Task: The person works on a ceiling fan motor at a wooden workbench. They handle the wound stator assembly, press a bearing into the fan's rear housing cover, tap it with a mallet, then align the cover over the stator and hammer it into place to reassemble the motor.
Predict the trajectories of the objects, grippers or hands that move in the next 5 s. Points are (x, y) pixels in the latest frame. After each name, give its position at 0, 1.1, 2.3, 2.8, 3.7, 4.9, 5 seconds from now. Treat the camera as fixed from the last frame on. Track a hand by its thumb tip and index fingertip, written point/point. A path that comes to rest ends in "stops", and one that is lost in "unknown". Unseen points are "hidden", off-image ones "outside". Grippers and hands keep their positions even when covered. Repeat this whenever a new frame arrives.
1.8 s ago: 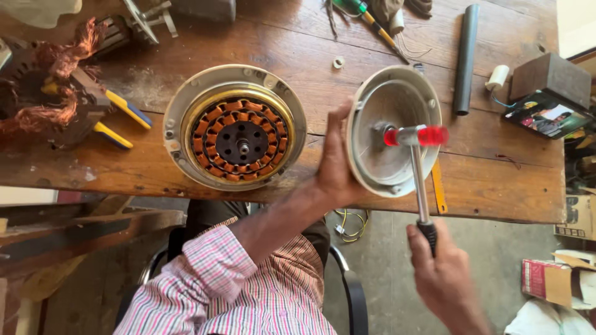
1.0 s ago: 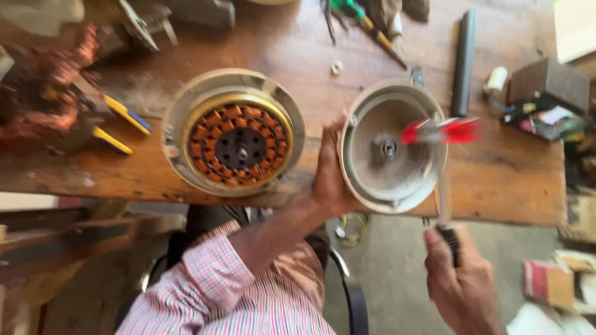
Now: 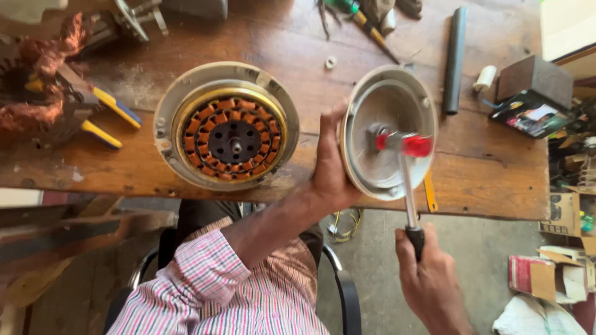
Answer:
round grey fan housing cover with bearing: (388, 133) (372, 167) (400, 85) (303, 48) (296, 55) stops
red-headed mallet with black grip: (409, 191) (449, 67) (424, 44) stops
small white pointed plastic piece: hidden hidden (379, 149) hidden hidden (383, 136) (377, 139)
left hand: (333, 102)/(385, 102) (307, 129)/(363, 126) (295, 236)/(296, 235) (292, 240)/(292, 232) (289, 239)/(289, 232) (348, 155)/(363, 131) (353, 145)/(356, 121)
right hand: (421, 236)/(424, 237) (439, 95)/(460, 78) (436, 122)/(425, 107) (338, 68)/(339, 56) (305, 40)/(297, 54) (378, 142)/(383, 139) (375, 144)/(380, 141)

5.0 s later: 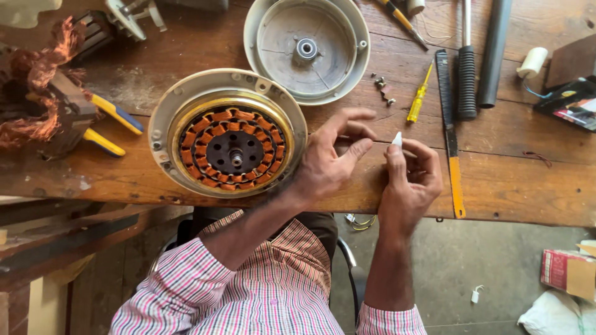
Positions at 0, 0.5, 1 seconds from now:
small white pointed plastic piece: (397, 140) (377, 147) (370, 149)
right hand: (394, 146)/(401, 142) (379, 153)/(385, 146) (372, 154)/(379, 142)

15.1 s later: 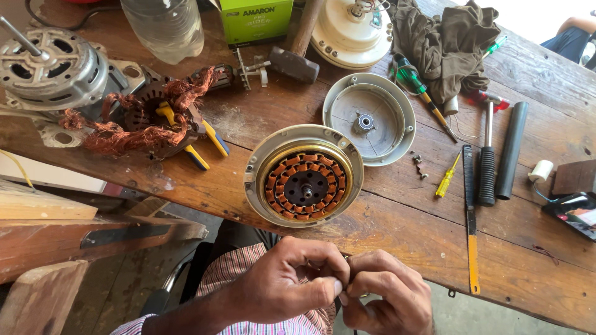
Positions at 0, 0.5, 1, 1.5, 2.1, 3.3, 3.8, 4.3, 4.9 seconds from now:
left hand: (332, 290)/(342, 288) (326, 289)/(335, 285) (325, 278)/(333, 273) (325, 280)/(333, 277) (331, 283)/(338, 284) (334, 287)/(336, 292) (331, 292)/(333, 299) (337, 301)/(336, 307) (337, 293)/(340, 295)
right hand: (342, 290)/(354, 282) (333, 292)/(351, 276) (337, 280)/(357, 268) (337, 284)/(356, 271) (336, 290)/(357, 275) (334, 296)/(356, 285) (338, 306)/(353, 291) (335, 308)/(353, 299) (340, 297)/(354, 286)

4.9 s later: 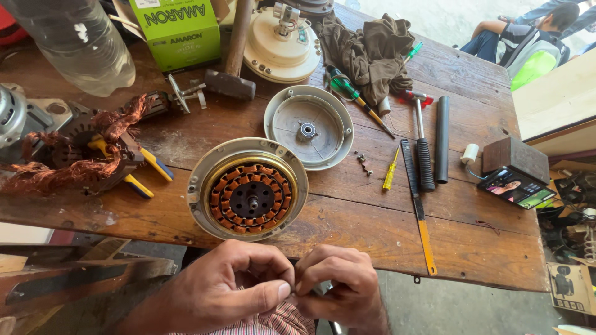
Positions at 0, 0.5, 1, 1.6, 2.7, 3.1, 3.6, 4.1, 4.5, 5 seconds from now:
left hand: (282, 296)/(288, 297) (280, 294)/(286, 297) (272, 305)/(281, 308) (278, 302)/(283, 306) (277, 280)/(278, 276) (295, 263)/(302, 262) (298, 276)/(310, 270) (292, 282)/(299, 268) (295, 285)/(300, 270) (291, 283)/(297, 268)
right hand: (293, 300)/(303, 286) (288, 300)/(297, 282) (283, 310)/(294, 291) (284, 312)/(297, 291) (307, 267)/(320, 265) (329, 242)/(342, 238) (311, 280)/(334, 268) (301, 277)/(313, 265) (296, 282)/(314, 269) (293, 286)/(307, 267)

